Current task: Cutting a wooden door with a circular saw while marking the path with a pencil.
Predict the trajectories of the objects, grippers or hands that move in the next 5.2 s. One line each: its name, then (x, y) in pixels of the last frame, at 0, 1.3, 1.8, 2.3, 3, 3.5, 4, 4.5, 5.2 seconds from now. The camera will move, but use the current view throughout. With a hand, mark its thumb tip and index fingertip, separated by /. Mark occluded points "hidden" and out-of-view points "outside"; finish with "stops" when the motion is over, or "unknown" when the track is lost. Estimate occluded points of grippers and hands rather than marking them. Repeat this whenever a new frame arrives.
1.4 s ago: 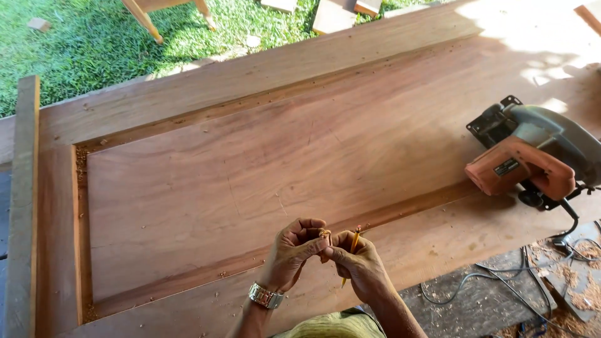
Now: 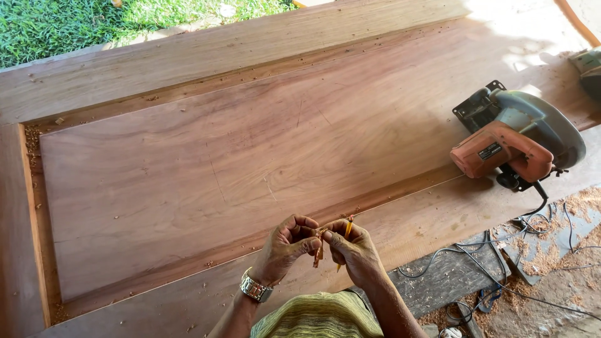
orange plastic wrapper: (318, 244) (328, 241) (318, 239) (316, 233) (315, 232) (317, 235) (316, 234) (319, 241) (319, 234)
left hand: (316, 240)/(317, 226) (322, 243)/(324, 231) (306, 237)/(312, 234) (307, 232)/(310, 232) (302, 230)/(301, 213) (299, 231)/(301, 226) (298, 227)/(294, 227) (299, 226)/(301, 229) (302, 223)/(306, 223)
right hand: (328, 232)/(324, 232) (335, 231)/(334, 235) (330, 231)/(326, 227) (321, 233)/(319, 233) (327, 230)/(324, 226) (336, 230)/(332, 231) (336, 231)/(333, 232) (335, 228)/(331, 230) (333, 229)/(337, 222)

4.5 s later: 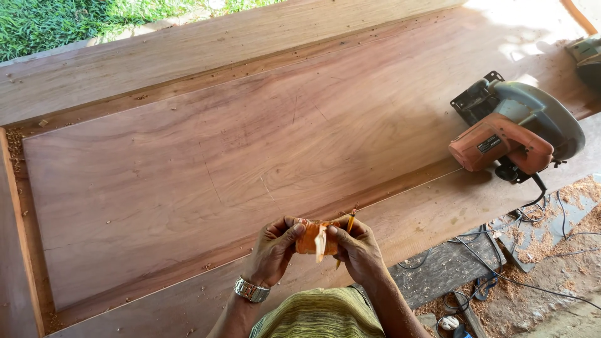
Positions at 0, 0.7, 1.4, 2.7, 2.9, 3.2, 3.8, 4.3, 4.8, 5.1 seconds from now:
yellow pencil: (347, 233) (350, 229) (363, 236) (387, 237) (392, 235) (371, 247) (384, 266) outside outside outside
orange plastic wrapper: (316, 238) (316, 232) (319, 230) (339, 258) (332, 263) (336, 253) (343, 264) (355, 316) outside outside
left hand: (298, 225)/(299, 228) (301, 222)/(305, 222) (292, 217)/(293, 215) (338, 251)/(343, 251) (333, 249)/(339, 247) (333, 235)/(342, 232) (331, 248)/(343, 246) (341, 288)/(353, 270) (340, 335)/(348, 332) outside
right hand: (334, 227)/(329, 228) (331, 228)/(335, 220) (347, 229)/(354, 229) (368, 227)/(365, 231) (380, 228)/(368, 229) (347, 246)/(348, 229) (363, 260)/(358, 256) outside/(399, 325) outside outside

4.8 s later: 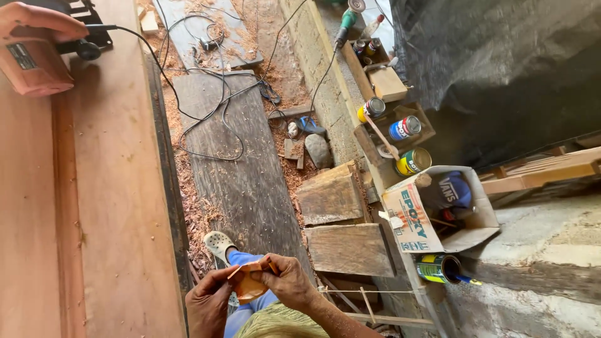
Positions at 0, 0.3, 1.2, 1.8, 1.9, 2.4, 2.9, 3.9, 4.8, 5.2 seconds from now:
yellow pencil: (274, 269) (273, 270) (303, 273) (370, 282) (372, 283) (361, 274) (351, 270) hidden (366, 251) (333, 234)
orange plastic wrapper: (249, 281) (251, 286) (266, 291) (322, 282) (323, 285) (318, 278) (316, 281) (313, 293) (326, 267) (294, 253)
left hand: (234, 279)/(236, 268) (234, 288)/(242, 279) (254, 289)/(262, 276) (314, 277)/(321, 273) (315, 277)/(320, 275) (322, 289)/(319, 277) (310, 290)/(311, 280) (309, 294)/(308, 293) (322, 271)/(322, 269) (284, 252)/(288, 251)
right hand: (254, 274)/(254, 273) (253, 278)/(250, 276) (283, 277)/(278, 274) (354, 278)/(346, 275) (357, 276)/(350, 274) (343, 278)/(339, 267) (338, 284)/(335, 283) (332, 283)/(330, 287) (354, 257)/(352, 260) (320, 243)/(320, 245)

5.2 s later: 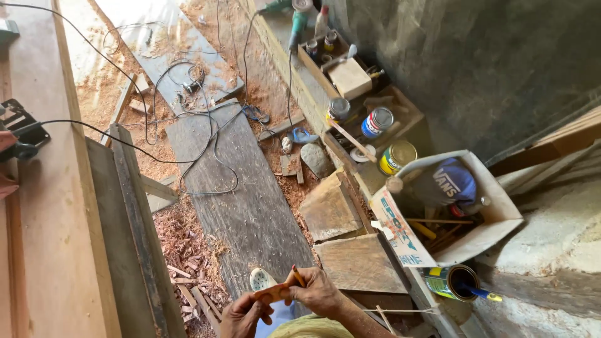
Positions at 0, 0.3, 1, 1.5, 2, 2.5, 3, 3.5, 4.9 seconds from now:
yellow pencil: (299, 278) (276, 255) (302, 201) (341, 180) (340, 172) (333, 153) (356, 115) (354, 110) (301, 100)
orange plastic wrapper: (273, 293) (254, 265) (282, 204) (339, 162) (339, 157) (336, 136) (323, 109) (323, 109) hidden
left hand: (260, 297)/(267, 292) (232, 273)/(241, 271) (231, 237)/(237, 237) (216, 203)/(216, 203) (219, 188)/(220, 191) (212, 170)/(213, 172) (195, 188)/(196, 191) (195, 183)/(197, 187) (202, 187)/(203, 189)
right hand: (284, 291)/(286, 292) (257, 263)/(256, 265) (286, 202)/(283, 204) (341, 164)/(344, 167) (341, 158)/(344, 161) (336, 138)/(337, 140) (341, 111)/(367, 107) (334, 110)/(361, 102) (294, 95)/(307, 93)

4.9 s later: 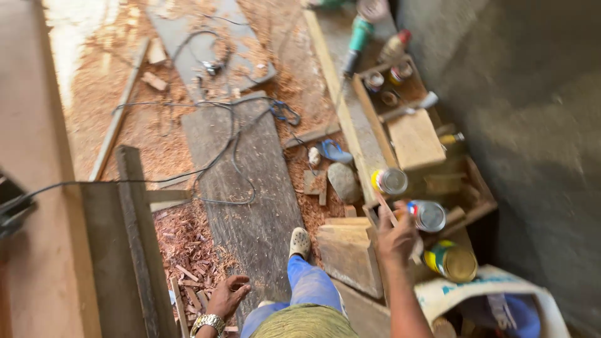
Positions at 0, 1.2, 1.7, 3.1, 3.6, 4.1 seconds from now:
yellow pencil: (391, 217) outside outside outside outside outside
left hand: (249, 285)/(248, 280) outside outside outside outside outside
right hand: (383, 209)/(398, 206) outside outside outside unknown

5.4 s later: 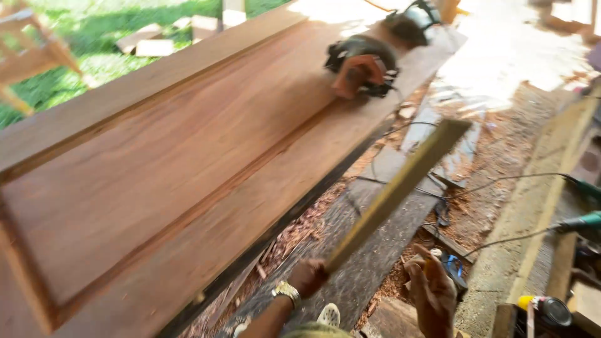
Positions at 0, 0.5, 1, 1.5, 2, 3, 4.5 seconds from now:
yellow pencil: hidden hidden hidden outside outside hidden (444, 213)
long wooden strip: (390, 199) outside (535, 336) (565, 306) (556, 302) (548, 307) hidden
orange and grey circular saw: (362, 69) (362, 69) (362, 69) (362, 69) (362, 69) (362, 69) (339, 90)
left hand: (326, 277)/(324, 276) (381, 317)/(392, 314) (332, 257)/(329, 261) (320, 237)/(315, 242) (353, 232)/(348, 237) (348, 248)/(344, 253) (389, 67)/(370, 66)

